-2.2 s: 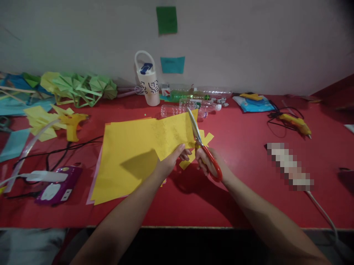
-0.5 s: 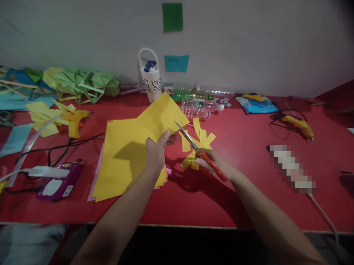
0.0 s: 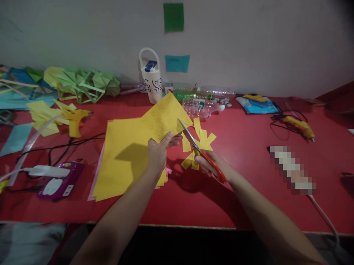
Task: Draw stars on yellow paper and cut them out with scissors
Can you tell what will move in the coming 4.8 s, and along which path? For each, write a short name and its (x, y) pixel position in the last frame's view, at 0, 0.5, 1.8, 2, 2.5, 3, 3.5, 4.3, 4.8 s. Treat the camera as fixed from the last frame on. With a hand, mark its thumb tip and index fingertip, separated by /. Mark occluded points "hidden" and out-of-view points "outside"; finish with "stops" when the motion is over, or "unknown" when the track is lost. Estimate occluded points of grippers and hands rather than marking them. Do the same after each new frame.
yellow paper with drawn stars: (166, 119) (165, 119) (174, 123) (180, 126) (179, 126) (182, 129) (180, 130) (159, 119) (167, 120)
left hand: (177, 130)/(171, 138) (173, 131)/(171, 135) (181, 134)/(179, 142) (186, 137)/(184, 144) (186, 138)/(185, 145) (190, 141)/(189, 150) (190, 140)/(189, 150) (170, 128)/(165, 134) (174, 130)/(172, 133)
right hand: (190, 157)/(201, 165) (189, 156)/(203, 162) (188, 152)/(199, 162) (190, 151)/(197, 161) (191, 149)/(199, 160) (192, 149)/(198, 159) (193, 147)/(201, 158) (192, 154)/(204, 158) (187, 162)/(203, 164)

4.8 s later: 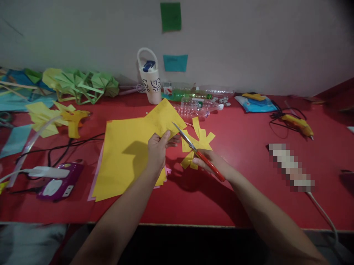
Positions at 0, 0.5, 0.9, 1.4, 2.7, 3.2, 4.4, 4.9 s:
yellow paper with drawn stars: (165, 120) (165, 120) (166, 121) (169, 122) (173, 127) (172, 127) (177, 134) (178, 135)
left hand: (172, 130)/(170, 133) (172, 129)/(170, 135) (174, 131)/(171, 135) (176, 131)/(174, 137) (173, 130)/(174, 133) (174, 130)/(173, 133) (181, 135)/(179, 142) (182, 137)/(179, 143)
right hand: (186, 161)/(202, 163) (186, 156)/(201, 162) (187, 158)/(202, 162) (187, 155)/(198, 161) (186, 157)/(197, 165) (186, 157)/(199, 163) (186, 154)/(198, 163) (186, 153)/(197, 161)

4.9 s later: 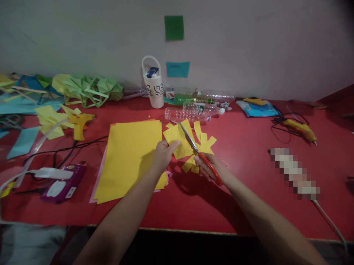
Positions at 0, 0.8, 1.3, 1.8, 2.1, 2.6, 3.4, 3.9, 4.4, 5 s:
red-handled scissors: (199, 153) (213, 142) (203, 153) (199, 156) stops
yellow paper with drawn stars: (179, 139) (195, 149) (161, 127) (163, 127) (164, 126) stops
left hand: (184, 141)/(181, 146) (199, 155)/(191, 157) (167, 130)/(160, 137) (167, 130)/(161, 139) (169, 130)/(163, 141) (169, 130)/(165, 139) (169, 130)/(163, 140) (167, 132)/(164, 139) (169, 133)/(166, 140) (170, 133)/(167, 140)
right hand: (187, 156)/(199, 165) (198, 148)/(206, 152) (192, 161)/(208, 162) (190, 166)/(206, 166) (190, 167)/(204, 169) (190, 167)/(204, 169) (189, 164)/(202, 169) stops

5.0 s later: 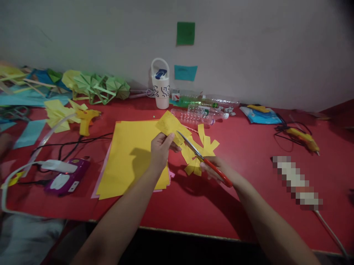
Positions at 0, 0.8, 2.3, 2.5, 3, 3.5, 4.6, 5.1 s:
yellow paper with drawn stars: (172, 128) (175, 130) (178, 132) (177, 132) (176, 134) (179, 136) (181, 139) (183, 141)
left hand: (176, 134)/(172, 140) (180, 135)/(174, 141) (182, 139)/(177, 142) (182, 138)/(176, 142) (173, 133)/(171, 139) (175, 135)/(175, 141) (181, 138)/(177, 146) (187, 139)/(179, 147)

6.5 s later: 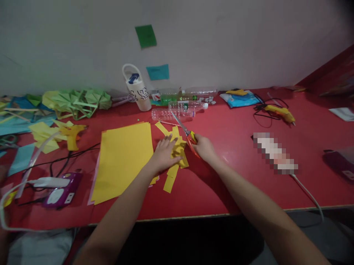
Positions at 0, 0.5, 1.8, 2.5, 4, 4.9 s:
red-handled scissors: (190, 137) (190, 135) (192, 135) (192, 134) (197, 135) (198, 134)
pile of yellow paper strips: (176, 151) (173, 151) (172, 157) stops
small yellow paper strip: hidden hidden (181, 145) (176, 149) (169, 126) (174, 117)
left hand: (179, 155)/(177, 139) (179, 146)/(177, 133) (185, 152)/(179, 123) (182, 143)/(180, 147) (174, 119)/(174, 121) (178, 113)/(177, 118)
right hand: (187, 144)/(189, 144) (186, 142)/(190, 143) (182, 141)/(189, 142) (181, 140)/(188, 144) (189, 139)/(195, 146) (190, 140)/(197, 146)

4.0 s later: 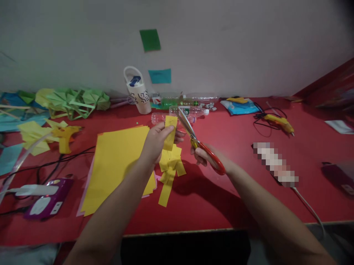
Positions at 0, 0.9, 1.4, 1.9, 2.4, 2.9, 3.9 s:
small yellow paper strip: (170, 132) (176, 124) stops
left hand: (176, 126)/(175, 128) (181, 120)/(180, 125) stops

